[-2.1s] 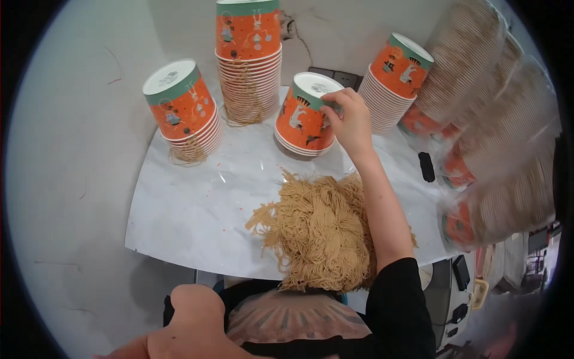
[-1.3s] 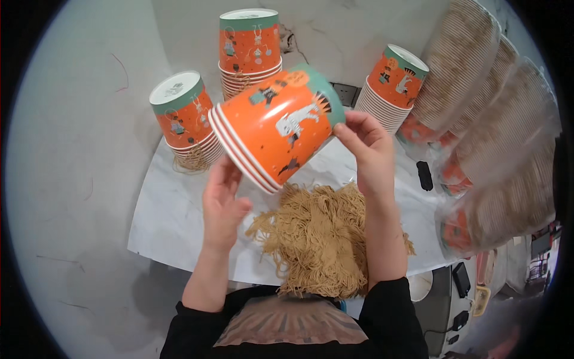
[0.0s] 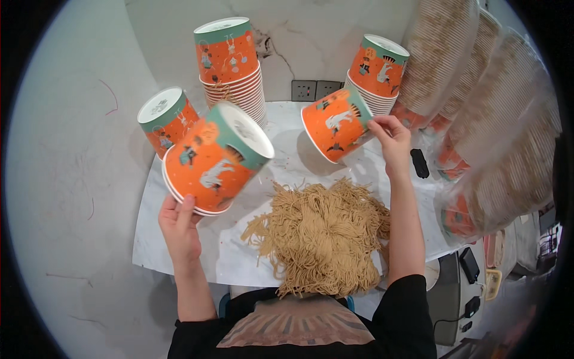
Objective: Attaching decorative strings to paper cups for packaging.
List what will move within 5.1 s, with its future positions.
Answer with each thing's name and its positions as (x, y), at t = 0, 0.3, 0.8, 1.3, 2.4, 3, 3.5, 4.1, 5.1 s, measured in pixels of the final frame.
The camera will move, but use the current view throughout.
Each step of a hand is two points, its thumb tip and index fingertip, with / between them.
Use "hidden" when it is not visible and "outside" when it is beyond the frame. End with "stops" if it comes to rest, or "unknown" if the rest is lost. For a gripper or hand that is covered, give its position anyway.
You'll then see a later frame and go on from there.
orange paper cup with green band: (337, 124) (331, 132) (322, 126) (322, 126) (322, 126) (336, 136) stops
orange paper cup with green band: (218, 158) (224, 170) (248, 182) (263, 181) (203, 202) (216, 206) stops
orange paper cup with green band: (194, 209) (208, 221) (233, 225) (247, 229) (162, 228) (162, 227) (156, 218) stops
short stack of strung orange cups: (168, 124) (168, 124) (168, 124) (168, 124) (168, 124) (168, 124) (168, 124) (175, 133) (143, 19)
left hand: (192, 196)/(193, 183) (190, 204)/(194, 190) (214, 203)/(223, 190) (223, 213)/(237, 204) (155, 261)/(153, 248) (161, 261)/(144, 244) (130, 180)/(123, 153) (178, 176)/(175, 153) (136, 31)/(143, 46)
right hand: (369, 123)/(371, 120) (338, 136)/(340, 131) (282, 179)/(282, 149) (303, 169)/(306, 165) (230, 235)/(223, 224) (354, 152)/(352, 133) (225, 137)/(232, 143) (212, 130)/(211, 139) (171, 18)/(181, 8)

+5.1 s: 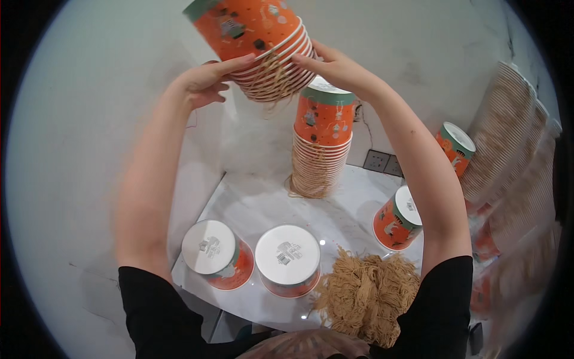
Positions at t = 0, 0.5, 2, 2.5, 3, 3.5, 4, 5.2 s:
orange paper cup with green band: (399, 218) (399, 218) (399, 218) (399, 218) (399, 218) (412, 217) (346, 206) (352, 208)
orange paper cup with green band: (288, 260) (288, 260) (288, 260) (288, 260) (288, 260) (288, 260) (301, 244) (300, 232)
short stack of strung orange cups: (257, 43) (314, 50) (329, 88) (383, 100) (408, 114) stops
tall stack of strung orange cups: (321, 139) (321, 139) (318, 161) (362, 170) (388, 175) stops
left hand: (251, 56)/(242, 70) (313, 64)/(309, 62) (320, 127)/(300, 107) (381, 139)/(355, 115) (381, 157)/(352, 129) (292, 320)/(296, 290) (299, 267)/(288, 253) (314, 277)/(308, 265)
right hand: (293, 59)/(296, 47) (341, 74)/(342, 67) (350, 120)/(353, 123) (417, 122)/(393, 135) (419, 184)/(428, 161) (412, 225)/(429, 203) (337, 225)/(350, 198) (397, 262)/(398, 259)

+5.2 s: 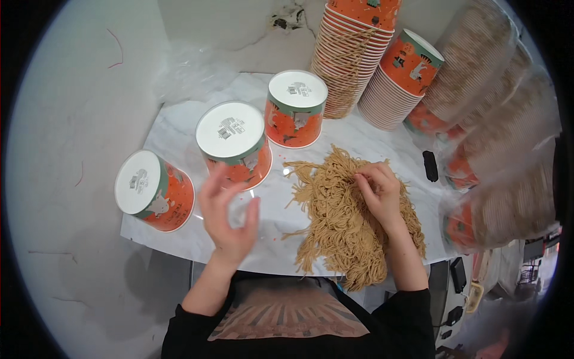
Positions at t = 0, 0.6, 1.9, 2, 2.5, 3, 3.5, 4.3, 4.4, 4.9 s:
orange paper cup with green band: (234, 144) (234, 144) (226, 149) (227, 148) (247, 169) (259, 184) (247, 196) (250, 188) (236, 189) (240, 188)
piece of tan twine: hidden hidden hidden hidden (319, 200) (282, 233) (287, 246) (306, 167) (304, 169) (266, 191)
left hand: (255, 198)/(242, 181) (269, 217)/(255, 188) (240, 163)/(225, 153) (235, 161)/(218, 155) (197, 184)/(213, 176) (191, 200)/(189, 186) (234, 211)/(238, 202) (305, 217)/(295, 175) (288, 210)/(277, 167) (270, 222)/(245, 178)
right hand: (359, 177)/(360, 173) (387, 79)/(377, 68) (322, 174)/(323, 168) (337, 170)/(339, 169) (325, 203)/(326, 199) (297, 234)/(290, 227) (312, 286)/(304, 276) (322, 163)/(322, 154) (319, 170)/(319, 161) (281, 194)/(281, 183)

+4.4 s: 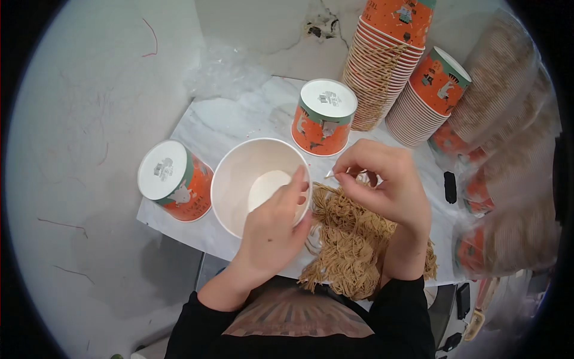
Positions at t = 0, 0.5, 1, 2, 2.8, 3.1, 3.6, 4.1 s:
orange paper cup with green band: (261, 188) (265, 186) (269, 187) (268, 193) (273, 210) (278, 247) (304, 249) (299, 244)
piece of tan twine: (330, 176) (291, 193) (294, 196) (294, 198) (303, 188) (296, 195) (292, 187) (292, 186)
left hand: (309, 215)/(303, 171) (290, 224)/(271, 178) (294, 229)/(277, 181) (284, 209)/(288, 188) (270, 192)/(275, 187) (274, 190)/(278, 185) (288, 178)/(287, 182) (288, 177)/(289, 181)
right hand: (345, 178)/(345, 170) (305, 197)/(306, 187) (305, 203)/(308, 190) (306, 205)/(311, 193) (323, 187)/(318, 179) (314, 184)/(307, 175) (295, 194)/(299, 183) (291, 197)/(301, 191)

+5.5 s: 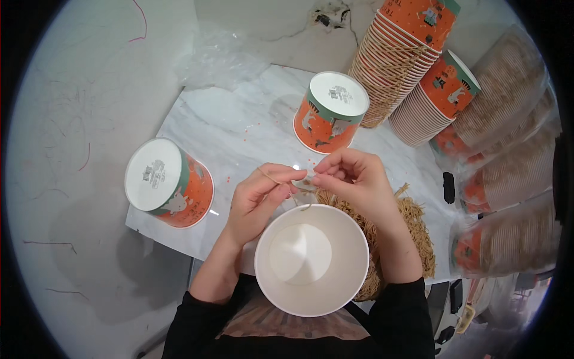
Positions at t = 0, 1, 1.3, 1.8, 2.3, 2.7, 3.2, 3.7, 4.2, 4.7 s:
orange paper cup with green band: (311, 259) (308, 256) (308, 255) (309, 258) (308, 258) (307, 258) (303, 258) (304, 258) (303, 257) (303, 250)
piece of tan twine: (291, 187) (300, 182) (299, 182) (302, 195) (300, 190) (292, 188) (299, 198) (295, 186) (299, 186) (301, 183)
left hand: (287, 191)/(300, 171) (293, 179)/(304, 164) (297, 183)/(305, 166) (294, 188)/(300, 182) (297, 195)/(303, 183) (293, 185)/(290, 185) (296, 186)/(291, 190) (294, 187)/(293, 187) (298, 182)/(296, 178) (300, 179)/(298, 175)
right hand: (316, 179)/(317, 176) (311, 180)/(311, 179) (307, 183)/(307, 180) (315, 193)/(312, 184) (313, 193)/(311, 184) (297, 211)/(305, 194) (298, 209)/(313, 198) (305, 199)/(314, 193) (309, 193)/(315, 185) (312, 180)/(316, 173)

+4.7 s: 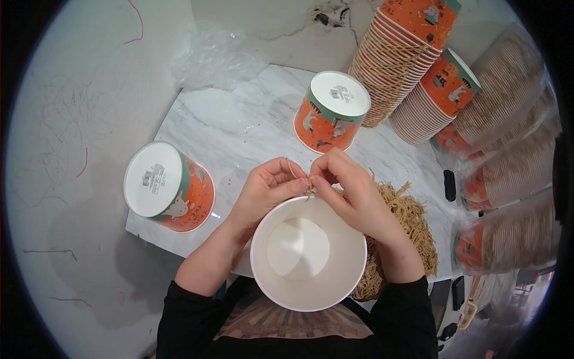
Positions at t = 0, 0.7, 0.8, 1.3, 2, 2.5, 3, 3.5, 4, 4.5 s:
right hand: (317, 182)/(320, 175) (307, 191)/(318, 182) (307, 190)/(318, 182) (309, 189)/(312, 182) (313, 177)/(311, 182) (307, 188)/(315, 187) (319, 190)/(324, 189) (318, 191)/(324, 190) (326, 194)/(330, 192) (310, 192)/(314, 188)

